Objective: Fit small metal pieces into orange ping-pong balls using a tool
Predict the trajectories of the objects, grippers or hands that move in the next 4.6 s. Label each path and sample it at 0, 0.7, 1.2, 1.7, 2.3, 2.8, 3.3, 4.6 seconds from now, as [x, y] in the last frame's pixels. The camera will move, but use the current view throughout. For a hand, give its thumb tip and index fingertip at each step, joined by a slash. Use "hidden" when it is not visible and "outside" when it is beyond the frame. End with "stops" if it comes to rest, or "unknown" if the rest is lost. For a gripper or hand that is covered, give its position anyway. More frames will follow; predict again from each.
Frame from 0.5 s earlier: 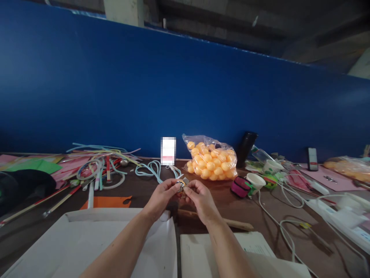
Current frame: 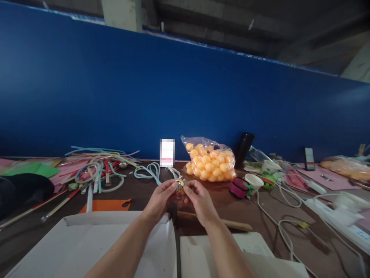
orange ping-pong ball with metal piece: [180, 185] [173, 181] [168, 178] stops
wooden-handled hammer: [212, 220] [213, 220] [210, 196] [209, 197] [207, 196] stops
left hand: [178, 184]/[183, 181] [170, 179]/[173, 178] [164, 176]/[166, 177] [168, 177]/[170, 176] stops
right hand: [185, 185]/[185, 188] [201, 223]/[195, 216] [197, 190]/[195, 190] [196, 189]/[194, 188] [194, 190]/[192, 188] stops

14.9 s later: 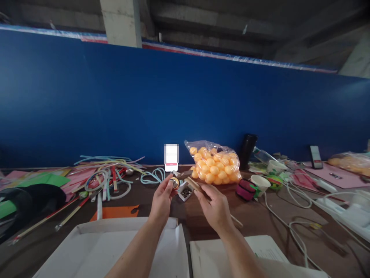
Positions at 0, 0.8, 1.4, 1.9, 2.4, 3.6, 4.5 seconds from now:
left hand: [172, 181]/[172, 175] [173, 181]/[172, 175] [173, 180]/[173, 176] [172, 180]/[172, 176] [170, 179]/[172, 178] [169, 179]/[170, 183] [169, 179]/[169, 183]

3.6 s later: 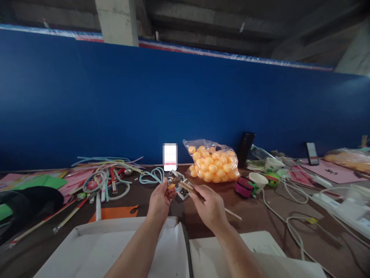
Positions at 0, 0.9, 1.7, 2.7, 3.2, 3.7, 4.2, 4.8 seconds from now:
left hand: [168, 179]/[169, 182] [168, 179]/[168, 182] [168, 179]/[169, 182] [171, 180]/[170, 175] [171, 180]/[170, 174] [178, 183]/[172, 173] stops

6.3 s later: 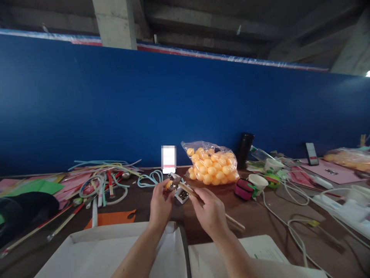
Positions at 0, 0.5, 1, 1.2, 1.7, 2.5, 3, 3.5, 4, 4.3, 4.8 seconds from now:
wooden-handled hammer: [209, 204] [209, 204] [211, 204] [211, 205] [211, 204] [208, 203] [207, 204] [216, 200] [217, 199] [237, 225] [215, 218]
left hand: [173, 190]/[169, 180] [173, 191]/[170, 181] [175, 187]/[169, 180] [176, 187]/[170, 179] [176, 187]/[171, 180] [167, 183]/[168, 179] [166, 183]/[167, 182] [163, 181]/[160, 179] [163, 183]/[160, 178] [164, 183]/[161, 178] [166, 184]/[163, 179]
right hand: [194, 195]/[191, 188] [194, 195]/[191, 190] [197, 193]/[194, 187] [195, 195]/[193, 189] [195, 194]/[193, 188] [194, 195]/[191, 188] [194, 195]/[190, 189] [198, 193]/[195, 186] [200, 200]/[198, 196] [224, 229]/[216, 226] [210, 227]/[202, 214]

